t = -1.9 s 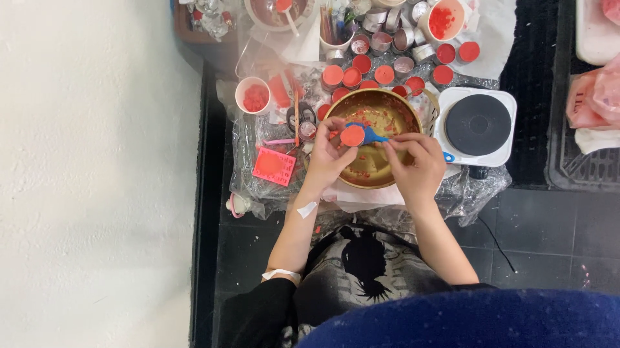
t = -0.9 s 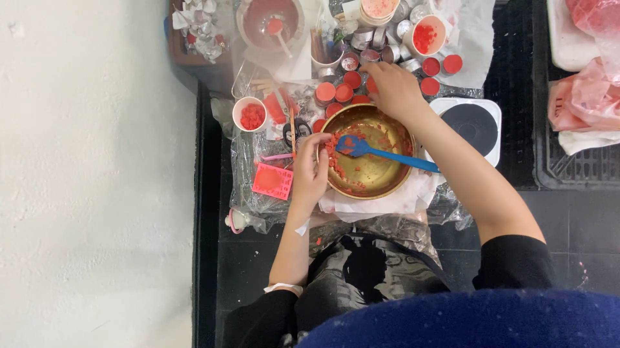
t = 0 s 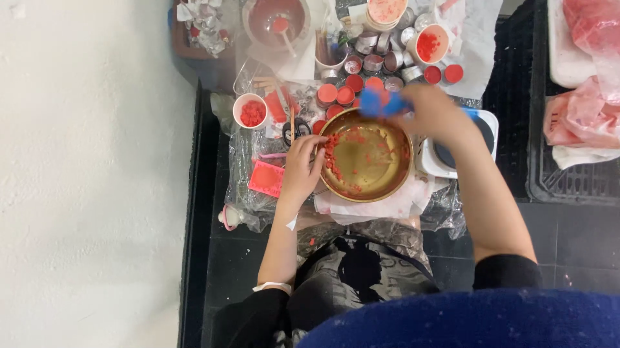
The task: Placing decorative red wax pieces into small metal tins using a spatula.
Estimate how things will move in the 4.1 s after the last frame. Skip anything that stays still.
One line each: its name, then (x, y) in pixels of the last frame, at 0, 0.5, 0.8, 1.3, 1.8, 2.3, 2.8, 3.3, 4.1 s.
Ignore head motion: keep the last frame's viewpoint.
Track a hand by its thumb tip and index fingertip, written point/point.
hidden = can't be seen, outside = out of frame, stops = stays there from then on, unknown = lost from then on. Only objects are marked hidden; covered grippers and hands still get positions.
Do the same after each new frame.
blue silicone spatula: (407, 106) (404, 71) (380, 145) (375, 162) (377, 166) (392, 169) (383, 150) (390, 161) (385, 156)
small metal tin for red wax pieces: (373, 63) (374, 56) (341, 135) (332, 153) (330, 148) (334, 148) (356, 146) (349, 146) (352, 141)
left hand: (323, 151)/(323, 139) (327, 152)/(325, 141) (343, 163)/(327, 131) (336, 159)/(336, 141) (333, 155)/(331, 137) (338, 156)/(334, 139) (352, 153)/(356, 137) (334, 145)/(349, 147) (335, 139)/(350, 134)
right hand: (392, 122)/(395, 107) (380, 73)/(378, 59) (355, 152)/(351, 134) (355, 171)/(353, 147) (363, 161)/(365, 151) (360, 156)/(384, 160) (378, 153)/(377, 127) (384, 167)/(369, 133) (377, 151)/(378, 145)

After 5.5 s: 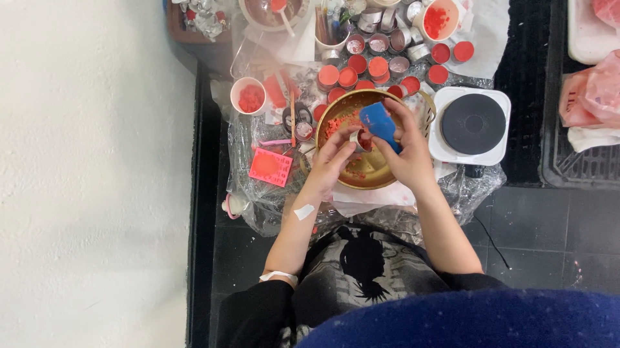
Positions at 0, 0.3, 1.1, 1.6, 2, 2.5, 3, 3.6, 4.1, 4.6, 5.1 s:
blue silicone spatula: (391, 141) (399, 137) (392, 140) (379, 144) (396, 142) (383, 140) (387, 153) (392, 154) (381, 162) (402, 151) (398, 146)
small metal tin for red wax pieces: (360, 140) (355, 138) (348, 120) (348, 128) (342, 123) (360, 134) (342, 122) (360, 134) (345, 123) (349, 132) (347, 139)
left hand: (353, 144)/(358, 128) (348, 143)/(352, 126) (338, 130)/(341, 111) (346, 136)/(348, 116) (336, 136)/(332, 115) (365, 151)/(350, 131) (348, 137)/(333, 118) (359, 148)/(353, 125) (349, 137)/(339, 117) (335, 137)/(347, 119) (330, 134)/(352, 123)
right hand: (375, 140)/(391, 101) (378, 139)/(400, 108) (394, 146)/(394, 132) (382, 149)/(385, 147) (399, 148)/(401, 144) (389, 146)/(387, 138) (394, 155)/(395, 153) (397, 150)/(394, 146) (388, 166)/(388, 161) (409, 148)/(404, 145) (399, 147)/(403, 137)

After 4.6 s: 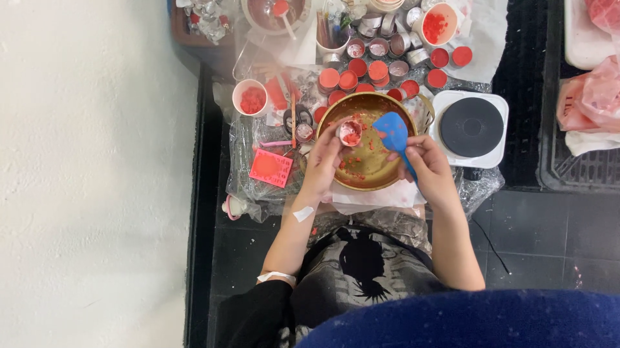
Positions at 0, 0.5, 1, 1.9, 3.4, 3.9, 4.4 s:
blue silicone spatula: (402, 153) (398, 147) (403, 152) (375, 117) (379, 127) (363, 113) (397, 107)
small metal tin for red wax pieces: (350, 133) (348, 140) (345, 135) (315, 130) (323, 127) (302, 120) (340, 121)
left hand: (336, 139)/(348, 121) (330, 136)/(353, 125) (327, 130)/(348, 125) (301, 131)/(309, 120) (307, 129)/(321, 119) (287, 127)/(298, 114) (322, 123)/(337, 108)
right hand: (409, 149)/(405, 146) (400, 148)/(403, 139) (401, 159)/(405, 149) (357, 130)/(353, 123) (362, 132)/(355, 127) (359, 115)/(353, 107) (381, 109)/(378, 97)

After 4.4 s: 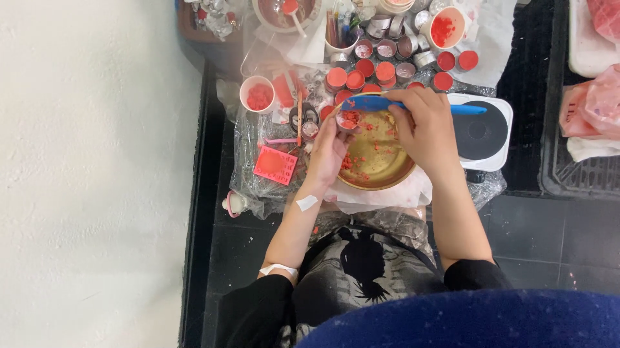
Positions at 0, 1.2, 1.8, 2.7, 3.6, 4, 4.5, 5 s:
blue silicone spatula: (409, 105) (379, 97) stops
small metal tin for red wax pieces: (348, 120) (304, 133) (282, 131) (284, 128) (271, 125) (277, 125) (308, 125) (327, 127)
left hand: (330, 121)/(345, 107) (309, 149)/(288, 120) (290, 146)/(266, 120) (297, 139)/(271, 116) (281, 136)/(260, 120) (286, 136)/(265, 117) (318, 140)/(300, 116) (335, 138)/(318, 119)
right hand: (392, 108)/(389, 96) (362, 103)/(359, 75) (313, 164)/(312, 154) (281, 137)/(280, 127) (301, 139)/(303, 142) (297, 126)/(298, 119) (325, 123)/(330, 114) (347, 164)/(336, 155)

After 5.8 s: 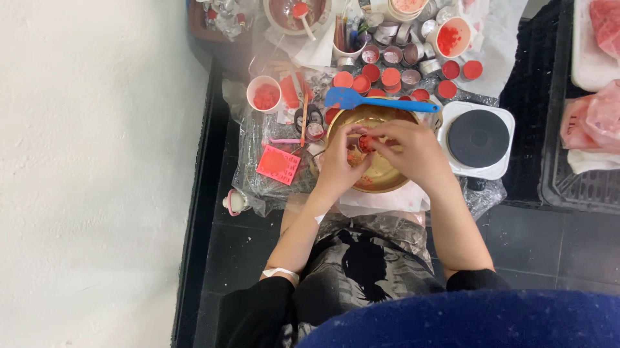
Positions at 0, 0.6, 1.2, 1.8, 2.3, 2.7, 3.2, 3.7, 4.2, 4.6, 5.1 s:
small metal tin for red wax pieces: (365, 144) (358, 144) (345, 141) (342, 126) (343, 123) stops
red spoon with white handle: (305, 23) (305, 23) (320, 16) (436, 148) (408, 135) (420, 138) (410, 173) (430, 160) (428, 152) (408, 157) (418, 173)
left hand: (372, 157)/(360, 127) (361, 157)/(351, 130) (353, 153)/(337, 128) (351, 137)/(334, 115) (351, 133)/(336, 112) stops
right hand: (373, 145)/(369, 130) (377, 141)/(377, 119) (328, 16)/(332, 12) (465, 160)/(455, 157) (430, 151)/(426, 143) (443, 154)/(436, 146) (436, 187)/(430, 183) (441, 184)/(437, 174) (437, 178)/(432, 170) (425, 177)/(419, 172) (434, 191)/(430, 188)

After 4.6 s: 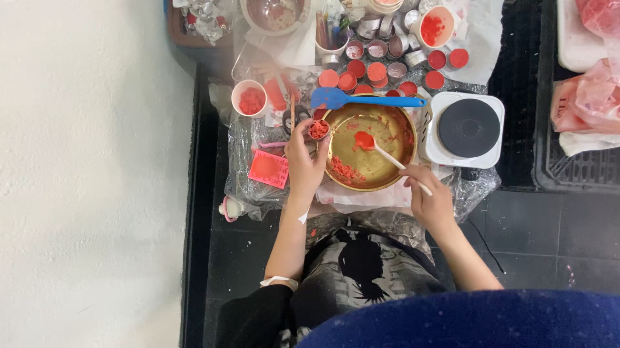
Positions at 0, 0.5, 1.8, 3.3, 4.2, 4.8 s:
small metal tin for red wax pieces: (318, 130) (320, 130) (317, 131) (341, 141) (326, 129) (335, 141)
red spoon with white handle: (391, 160) (401, 177) (400, 184) (390, 162) (386, 169) (412, 154)
left hand: (328, 138)/(312, 121) (328, 138)/(312, 122) (327, 138)/(310, 122) (345, 154)/(332, 125) (332, 142)/(315, 116) (342, 155)/(329, 127)
right hand: (412, 178)/(405, 173) (420, 193)/(415, 190) (426, 187)/(416, 189) (416, 181)/(407, 176) (412, 170)/(398, 169) (448, 157)/(430, 155)

